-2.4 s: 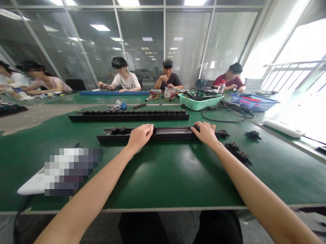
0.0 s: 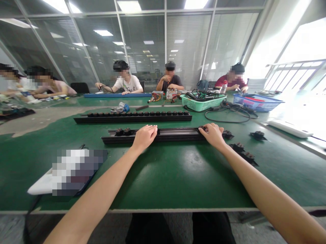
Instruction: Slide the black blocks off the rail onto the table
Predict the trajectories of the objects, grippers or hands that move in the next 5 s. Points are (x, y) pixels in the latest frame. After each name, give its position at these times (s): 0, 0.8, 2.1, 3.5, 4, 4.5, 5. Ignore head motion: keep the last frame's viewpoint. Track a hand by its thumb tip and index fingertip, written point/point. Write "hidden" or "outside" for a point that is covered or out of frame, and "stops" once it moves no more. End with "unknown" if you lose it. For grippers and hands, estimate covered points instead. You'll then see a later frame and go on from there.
black socket block: (207, 130) (208, 130) (212, 130) (215, 129) (216, 129) (217, 129) (218, 129)
right hand: (200, 128)/(203, 130) (201, 128)/(205, 131) (205, 128)/(208, 131) (208, 128)/(211, 130) (209, 128)/(212, 130) (210, 128)/(213, 130) (212, 128)/(215, 130)

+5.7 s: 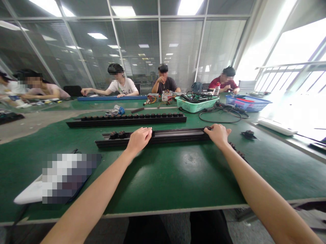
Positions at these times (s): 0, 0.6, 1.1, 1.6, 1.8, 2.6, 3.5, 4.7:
black socket block: (213, 129) (215, 129) (216, 130) (218, 130) (219, 130) (223, 130) (229, 139) (229, 139)
left hand: (151, 132)/(154, 132) (151, 132)/(154, 131) (151, 132)/(154, 131) (151, 132)/(154, 131) (151, 131)/(154, 131) (151, 131)/(153, 130) (151, 132)/(154, 131) (144, 132)/(146, 131)
right hand: (206, 128)/(209, 131) (208, 128)/(211, 131) (209, 129)/(213, 131) (211, 128)/(214, 131) (211, 128)/(215, 130) (215, 128)/(220, 131) (210, 125)/(210, 126) (149, 134)/(149, 131)

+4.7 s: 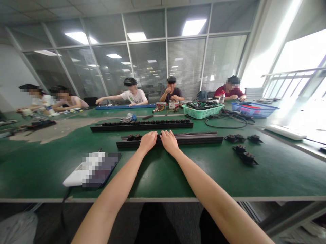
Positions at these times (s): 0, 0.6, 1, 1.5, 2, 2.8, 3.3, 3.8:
left hand: (157, 134)/(158, 134) (158, 134)/(159, 132) (161, 137)/(161, 131) (162, 137)/(161, 131) (162, 137)/(161, 131) (162, 137)/(162, 132) stops

